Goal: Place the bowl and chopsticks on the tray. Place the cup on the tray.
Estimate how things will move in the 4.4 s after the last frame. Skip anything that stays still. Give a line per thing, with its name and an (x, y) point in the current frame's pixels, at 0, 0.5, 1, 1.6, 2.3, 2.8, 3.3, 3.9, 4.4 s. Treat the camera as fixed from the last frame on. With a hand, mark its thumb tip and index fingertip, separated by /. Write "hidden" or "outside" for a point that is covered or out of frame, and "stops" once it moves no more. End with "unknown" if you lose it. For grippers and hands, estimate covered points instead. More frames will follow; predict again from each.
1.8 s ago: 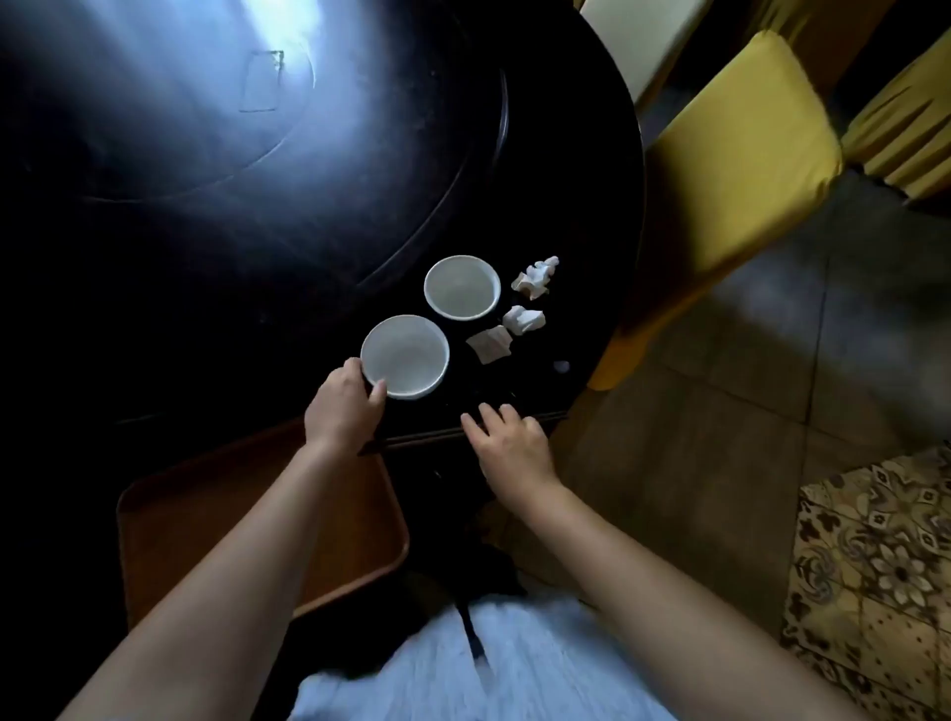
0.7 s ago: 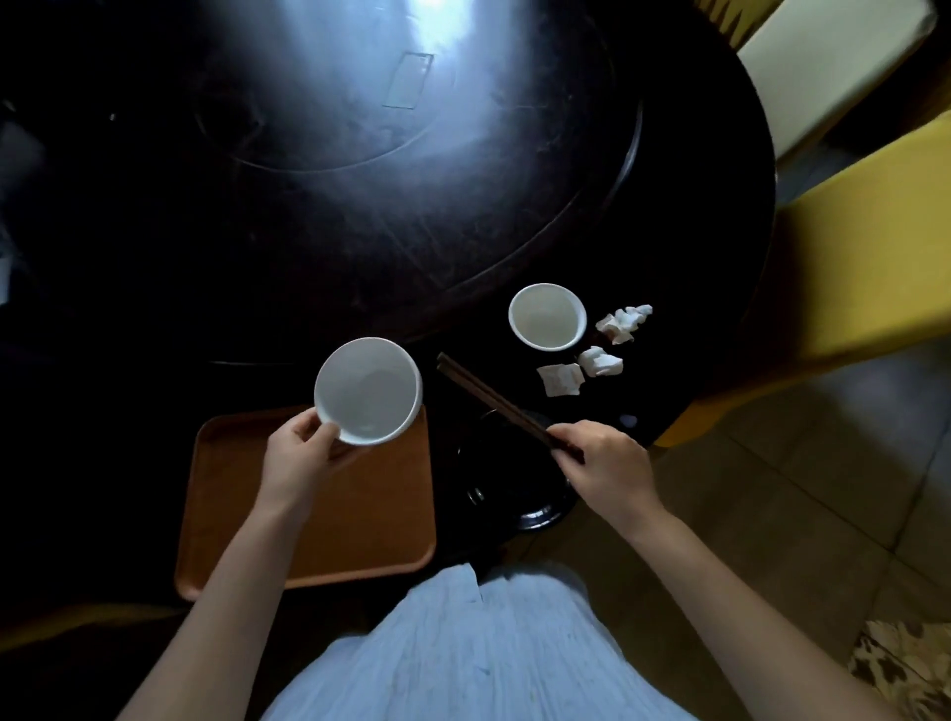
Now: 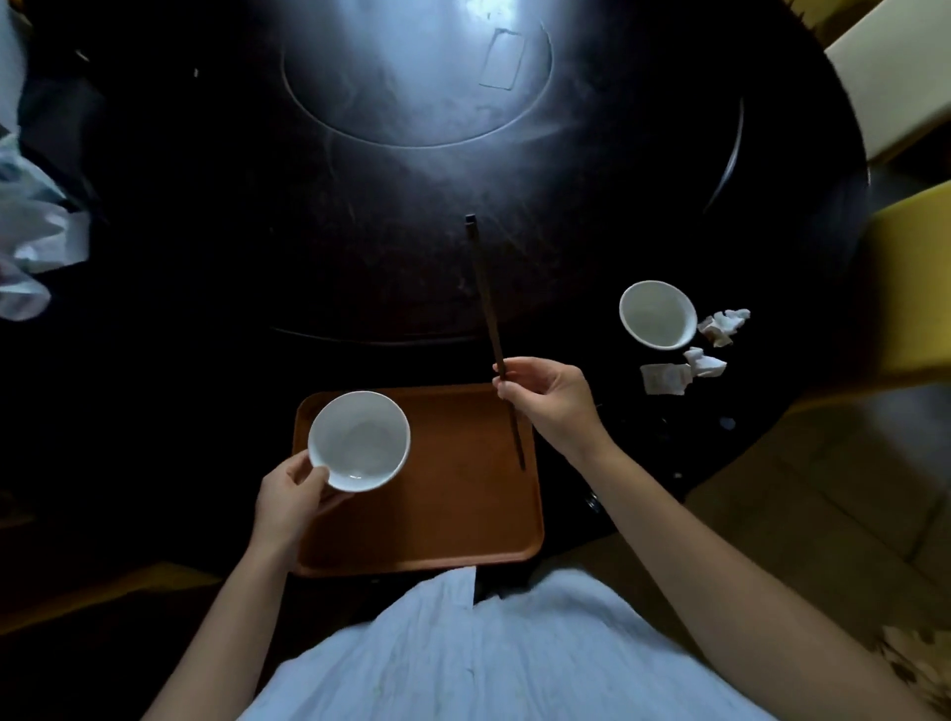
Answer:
white bowl: (360, 442) (338, 442) (337, 449) (342, 438) stops
pair of dark chopsticks: (495, 342) (398, 385) (425, 407) (437, 401) stops
black cup with white inside: (657, 317) (657, 317) (657, 317) (657, 317) (657, 317) (657, 317) (657, 317) (655, 312) (683, 288)
black saucer: (632, 458) (632, 458) (632, 458) (632, 458) (632, 458) (632, 458) (632, 458) (626, 461) (605, 417)
left hand: (325, 469)/(332, 446) (297, 457)/(307, 433) (296, 459)/(306, 436) (302, 447)/(309, 426) (265, 432)/(281, 426) (555, 431)/(550, 395) (588, 436)/(580, 420) (571, 440)/(570, 422) (545, 422)/(554, 412)
right hand: (498, 383)/(492, 368) (433, 396)/(424, 380) (450, 425)/(433, 411) (455, 455)/(463, 417) (469, 450)/(484, 426) (654, 441)/(671, 405) (678, 354)/(672, 352) (642, 345)/(662, 346) (672, 350)/(689, 341)

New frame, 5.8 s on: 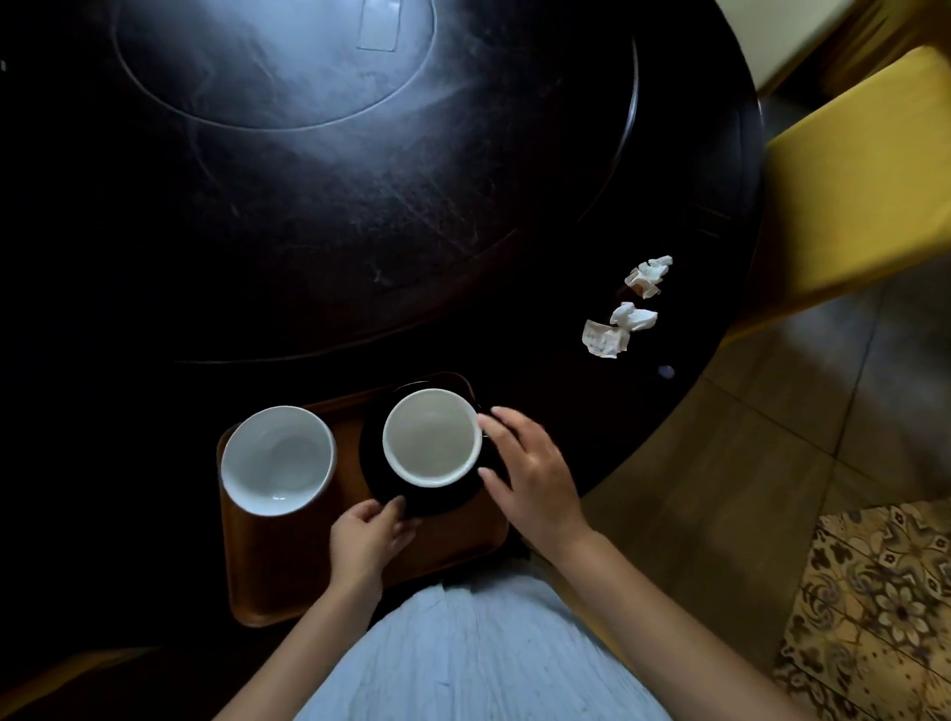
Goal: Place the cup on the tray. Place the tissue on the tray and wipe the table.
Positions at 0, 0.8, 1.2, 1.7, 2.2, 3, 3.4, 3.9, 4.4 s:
black cup with white inside: (432, 439) (409, 440) stops
crumpled white tissue: (633, 317) (633, 317) (633, 317) (633, 317) (623, 318) (623, 314) (607, 322) (592, 320) (572, 388)
crumpled stained tissue: (648, 277) (648, 277) (648, 277) (648, 277) (648, 277) (648, 277) (648, 277) (640, 287) (608, 393)
flat paper wrapper: (603, 339) (603, 339) (603, 339) (603, 339) (613, 345) (624, 329) (614, 340) (599, 337) (577, 412)
left hand: (399, 496)/(398, 496) (393, 500)/(398, 490) (395, 508)/(402, 506) (579, 414)/(577, 393) (589, 357)/(596, 327) (623, 311)/(627, 312) (610, 326)/(603, 326) (594, 324)/(590, 321) (573, 395)/(575, 390)
right hand: (482, 471)/(480, 423) (481, 441)/(464, 422) (483, 437)/(467, 412) (624, 376)/(617, 352) (645, 332)/(637, 317) (640, 332)/(633, 318) (648, 293)/(657, 262) (649, 289)/(642, 285) (619, 400)/(604, 373)

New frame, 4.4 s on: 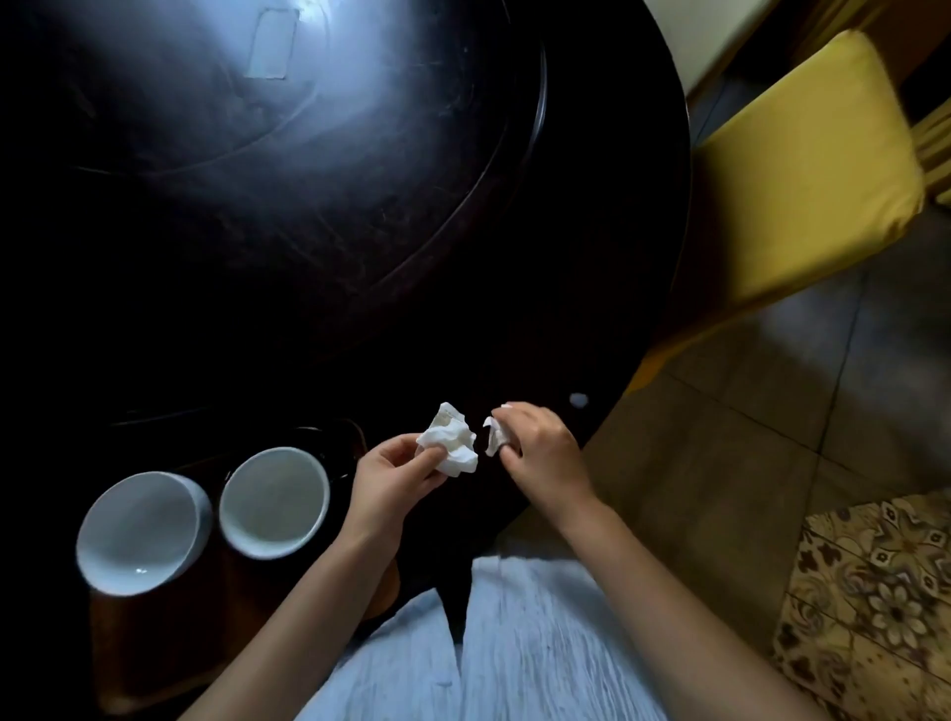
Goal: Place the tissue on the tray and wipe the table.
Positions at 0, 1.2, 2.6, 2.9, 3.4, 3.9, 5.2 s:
crumpled white tissue: (449, 436) (285, 595) (275, 613) (348, 616) (546, 507) (603, 353) (569, 397)
crumpled stained tissue: (498, 434) (347, 591) (356, 588) stops
flat paper wrapper: (456, 461) (292, 607) stops
left hand: (444, 446)/(448, 439) (252, 640)/(240, 583) (263, 673)/(267, 602) (276, 677)/(292, 613) (489, 525)/(471, 466) (480, 512)/(458, 465) (480, 510)/(457, 463)
right hand: (510, 442)/(495, 412) (348, 631)/(344, 570) (299, 621)/(292, 599) (374, 634)/(364, 617) (573, 521)/(564, 505) (623, 355)/(618, 352) (591, 403)/(570, 392)

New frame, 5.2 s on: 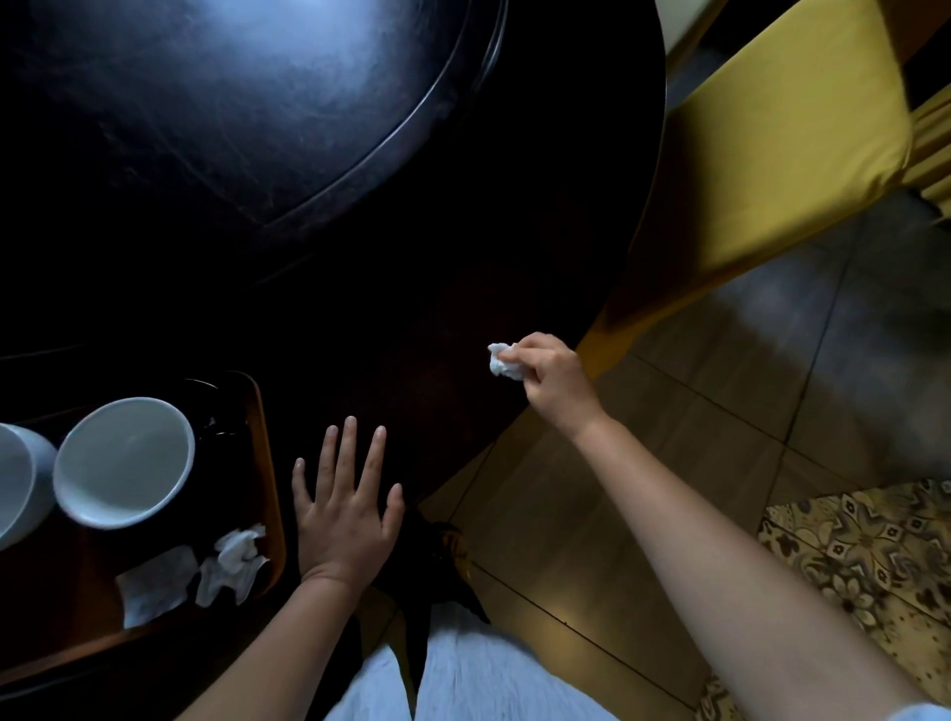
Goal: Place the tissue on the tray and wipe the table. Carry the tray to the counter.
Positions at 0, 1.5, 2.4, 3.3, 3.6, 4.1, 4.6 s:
white bowl: (15, 485) (15, 485) (15, 485) (15, 485) (15, 485) (15, 485) outside
crumpled white tissue: (505, 361) (420, 475) (68, 598) (69, 580) stops
left hand: (392, 483)/(372, 429) (406, 497)/(410, 473) (34, 639)/(31, 607) outside outside outside outside
right hand: (528, 368)/(506, 354) (437, 471)/(433, 452) (310, 533)/(317, 468) (275, 520)/(297, 458) (266, 488)/(283, 452) (263, 479)/(268, 460) (267, 472)/(269, 454)

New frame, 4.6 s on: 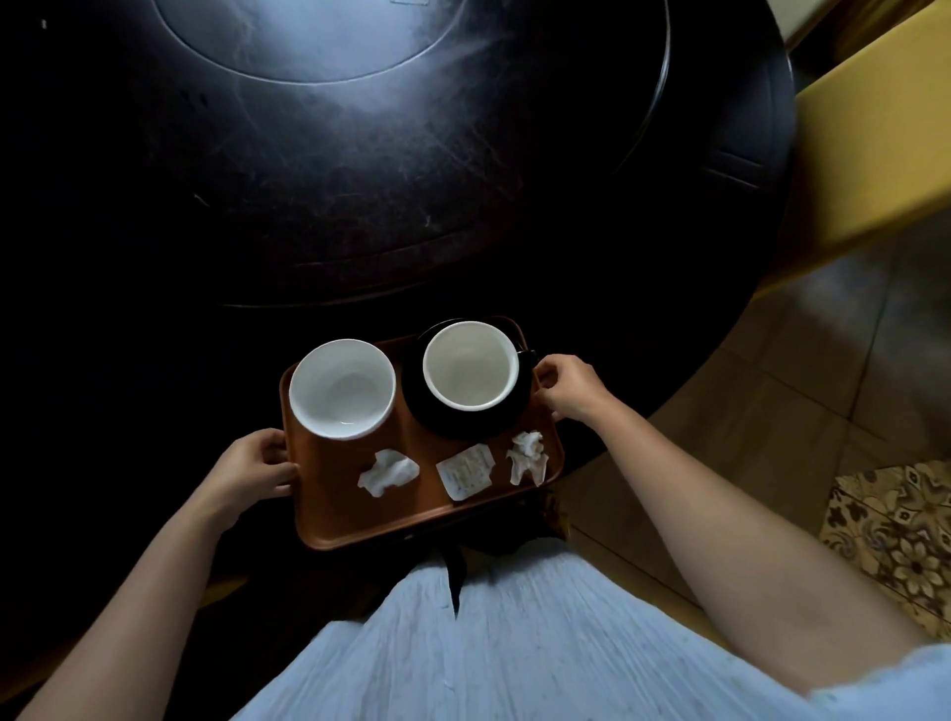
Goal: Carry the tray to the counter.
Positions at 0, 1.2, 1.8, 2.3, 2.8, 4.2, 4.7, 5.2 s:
white bowl: (342, 389) (677, 537) outside outside hidden hidden hidden hidden
black cup with white inside: (471, 367) (831, 690) outside hidden hidden hidden hidden hidden
black saucer: (467, 385) (780, 674) outside outside hidden hidden hidden hidden
crumpled white tissue: (388, 473) (591, 615) outside outside outside hidden hidden hidden
crumpled stained tissue: (528, 458) outside outside outside outside hidden hidden hidden
flat paper wrapper: (465, 471) (657, 719) outside outside outside hidden hidden hidden
brown tray: (419, 433) (681, 654) outside outside outside hidden hidden hidden
left hand: (300, 465)/(302, 446) (533, 523)/(583, 538) outside outside outside unknown
right hand: (536, 391)/(532, 379) outside outside outside unknown

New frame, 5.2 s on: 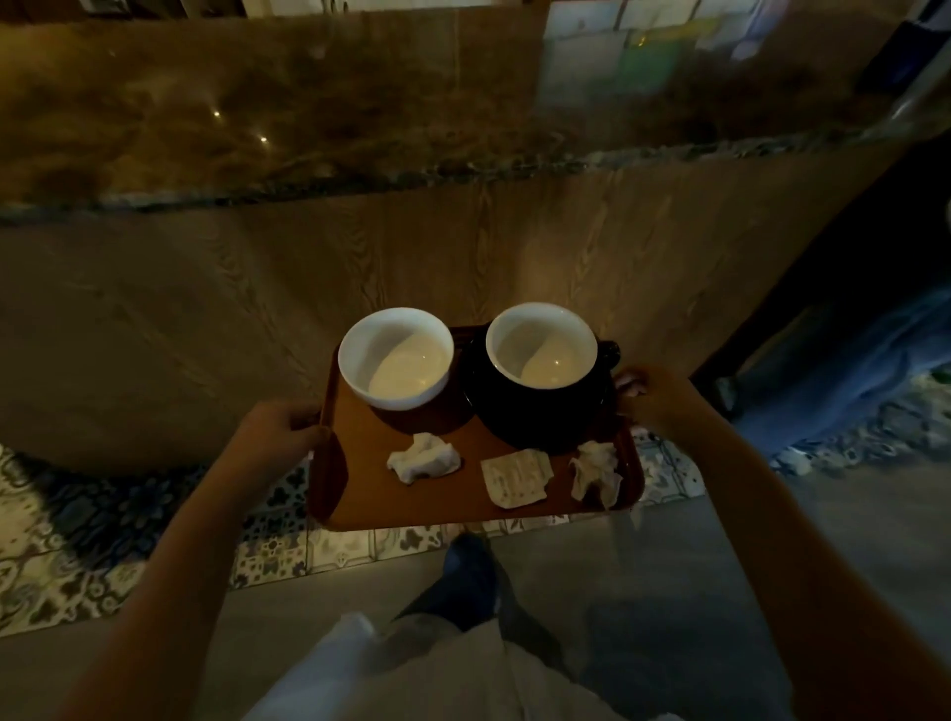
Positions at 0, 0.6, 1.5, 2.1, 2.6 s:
white bowl: (397, 358) (399, 135) (400, 47) (397, 37) (395, 35)
black cup with white inside: (541, 354) (532, 136) (486, 43) (477, 35) (473, 34)
black saucer: (538, 388) (529, 173) (491, 66) (479, 57) (475, 54)
crumpled white tissue: (423, 458) (429, 231) (422, 114) (417, 97) (415, 93)
crumpled stained tissue: (596, 473) (583, 246) (527, 119) (513, 103) (508, 95)
flat paper wrapper: (516, 477) (512, 257) (480, 132) (471, 115) (467, 104)
brown tray: (474, 425) (474, 198) (452, 87) (446, 73) (442, 70)
left hand: (330, 428)/(351, 425) (344, 195)/(363, 179) (367, 86)/(373, 95) (364, 68)/(368, 81) (360, 61)/(354, 61)
right hand: (613, 397)/(603, 395) (593, 179)/(589, 178) (539, 74)/(537, 68) (523, 61)/(523, 58) (520, 56)/(520, 64)

